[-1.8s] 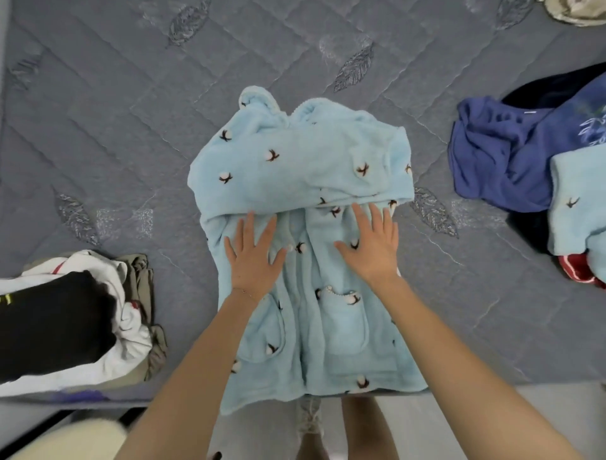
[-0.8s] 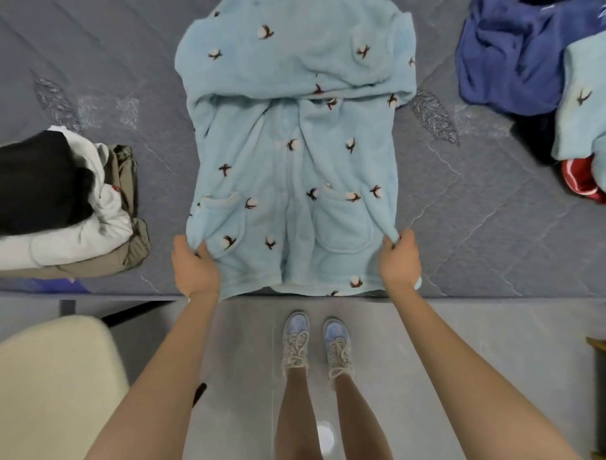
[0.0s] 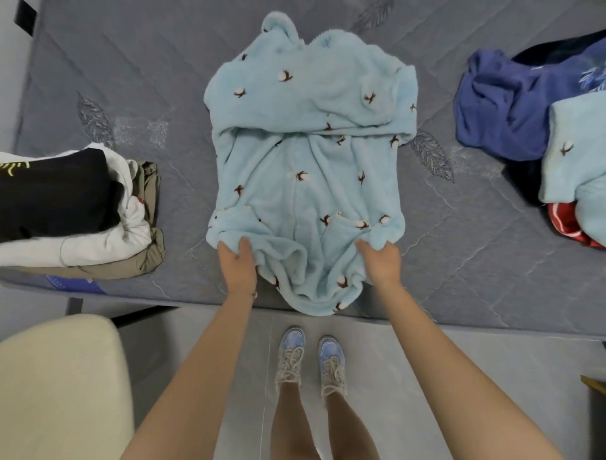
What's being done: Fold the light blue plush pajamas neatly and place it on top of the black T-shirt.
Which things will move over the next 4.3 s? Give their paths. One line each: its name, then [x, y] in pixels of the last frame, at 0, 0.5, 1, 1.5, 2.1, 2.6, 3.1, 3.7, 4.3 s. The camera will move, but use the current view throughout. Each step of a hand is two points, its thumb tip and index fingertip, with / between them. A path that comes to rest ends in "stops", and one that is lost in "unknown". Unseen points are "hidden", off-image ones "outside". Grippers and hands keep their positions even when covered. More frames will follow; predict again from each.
light blue plush pajama top: [311, 171] [305, 103] [302, 66] [305, 70] [308, 82] [306, 95] [279, 52] [249, 60] [235, 74]
left hand: [244, 237]/[237, 234] [220, 105]/[213, 110] [197, 13]/[194, 20] [264, 32]/[251, 15] [295, 61]/[284, 45] [322, 116]/[314, 88] [273, 48]/[280, 50] [214, 53]/[203, 68] [185, 97]/[180, 80]
right hand: [360, 241]/[362, 242] [386, 114]/[391, 117] [408, 32]/[411, 51] [345, 30]/[368, 25] [341, 58]/[362, 41] [380, 76]/[392, 73] [313, 35]/[339, 28] [242, 78]/[231, 62] [226, 73]/[238, 52]

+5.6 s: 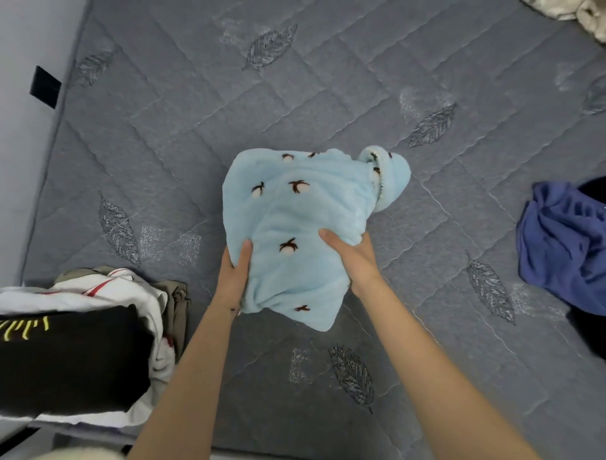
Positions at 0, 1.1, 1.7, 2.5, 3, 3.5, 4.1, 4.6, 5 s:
light blue plush pajama top: [301, 230] [311, 301] [312, 297] [295, 334] [172, 371] outside [57, 352] [7, 362] [23, 364]
left hand: [251, 239]/[248, 233] [229, 292]/[227, 297] [221, 249]/[231, 259] [234, 322]/[237, 308] outside/[30, 369] outside outside outside outside
right hand: [321, 233]/[336, 220] [356, 292]/[377, 260] [365, 250]/[373, 264] [335, 312]/[334, 313] [201, 348]/[213, 342] outside [30, 340]/[90, 326] outside/[92, 310] outside/[30, 357]

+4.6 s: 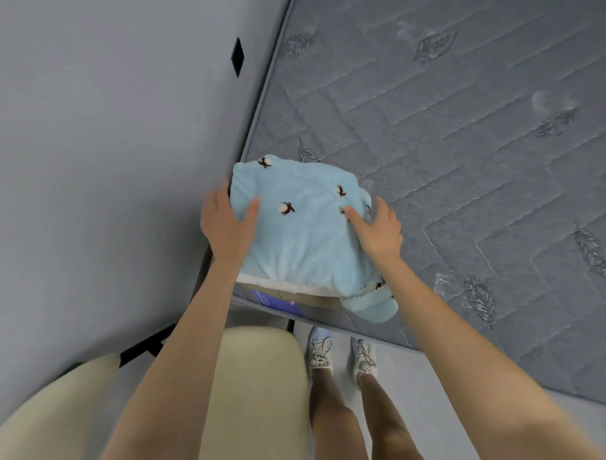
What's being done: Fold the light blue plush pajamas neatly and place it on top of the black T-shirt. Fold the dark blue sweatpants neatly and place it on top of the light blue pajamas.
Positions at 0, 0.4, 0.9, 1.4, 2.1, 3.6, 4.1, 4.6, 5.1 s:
light blue plush pajama top: [301, 228] [318, 238] stops
left hand: [256, 195]/[224, 183] [306, 243]/[287, 211] [307, 253]/[288, 226] [338, 230]/[316, 190] outside outside outside outside outside
right hand: [347, 206]/[376, 198] [325, 246]/[342, 219] [329, 255]/[344, 228] [370, 234]/[394, 190] outside outside outside outside outside

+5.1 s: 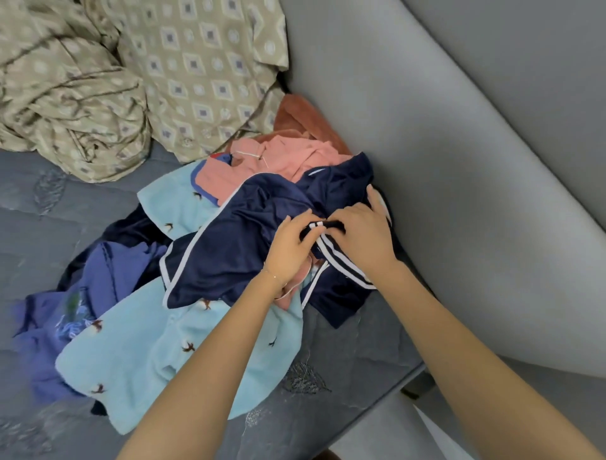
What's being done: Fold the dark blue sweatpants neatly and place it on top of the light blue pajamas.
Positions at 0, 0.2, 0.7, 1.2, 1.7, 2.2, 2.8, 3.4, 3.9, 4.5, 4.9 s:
dark blue sweatpants with white stripes: [284, 228] [281, 250] [146, 348] outside outside outside hidden outside outside outside outside
left hand: [321, 226]/[326, 226] [264, 207]/[267, 221] outside unknown
right hand: [329, 225]/[333, 225] [282, 216]/[313, 214] [20, 365]/[60, 351] unknown

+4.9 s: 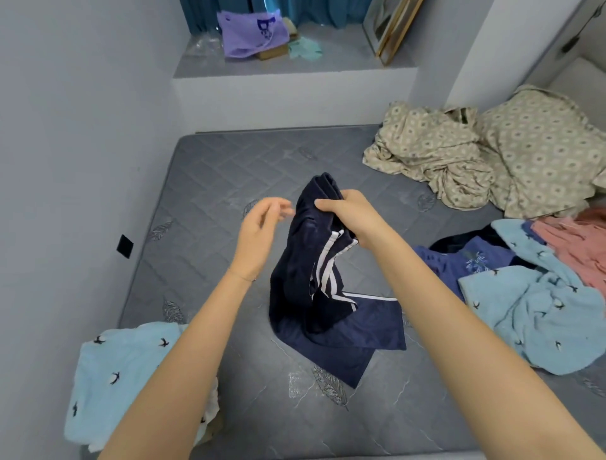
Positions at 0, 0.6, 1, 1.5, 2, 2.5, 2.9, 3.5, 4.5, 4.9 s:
dark blue sweatpants with white stripes: [317, 285] [285, 264] [321, 299] [353, 334] [348, 346] [348, 346] [361, 349] [359, 350] [348, 347] [346, 346]
left hand: [280, 208]/[292, 204] [254, 165]/[261, 182] [353, 245]/[350, 255] [404, 282]/[402, 284] [392, 301]/[390, 284] [311, 312]/[309, 298] [283, 319]/[286, 315] [289, 325]/[281, 328] [254, 309]/[247, 313] [244, 296]/[232, 306]
right hand: [315, 206]/[317, 208] [305, 195]/[293, 194] [390, 254]/[387, 251] [441, 288]/[442, 291] [436, 303]/[448, 287] [356, 309]/[363, 289] [324, 317]/[329, 303] [312, 307]/[314, 310] [286, 298]/[289, 304] [277, 293]/[290, 300]

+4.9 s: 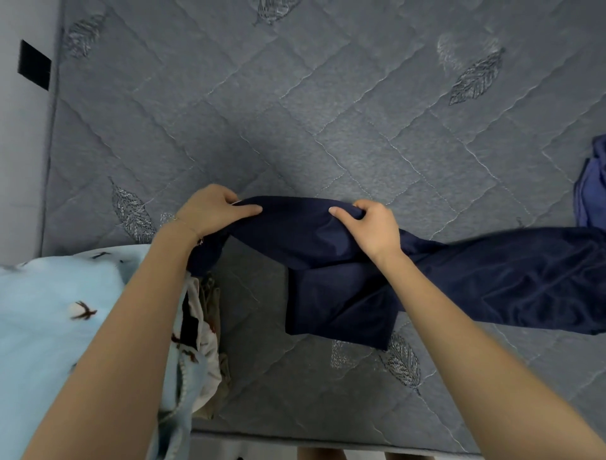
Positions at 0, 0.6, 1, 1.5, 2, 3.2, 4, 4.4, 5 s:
dark blue sweatpants with white stripes: [407, 275] [400, 273] [392, 277] [392, 262] [389, 260] [375, 262] [363, 250] [365, 252] [375, 244]
left hand: [262, 207]/[239, 224] [286, 229]/[282, 193] [287, 226]/[280, 206] [340, 257]/[332, 258] [369, 262]/[359, 275] [508, 264]/[478, 255] [470, 292]/[478, 260] [486, 211]/[484, 206] [493, 168]/[496, 148]
right hand: [331, 207]/[357, 225] [352, 208]/[364, 188] [363, 222]/[369, 206] [369, 277]/[374, 248] [431, 287]/[456, 295] [529, 251]/[527, 224] [479, 284]/[510, 233] [511, 261]/[513, 233] outside

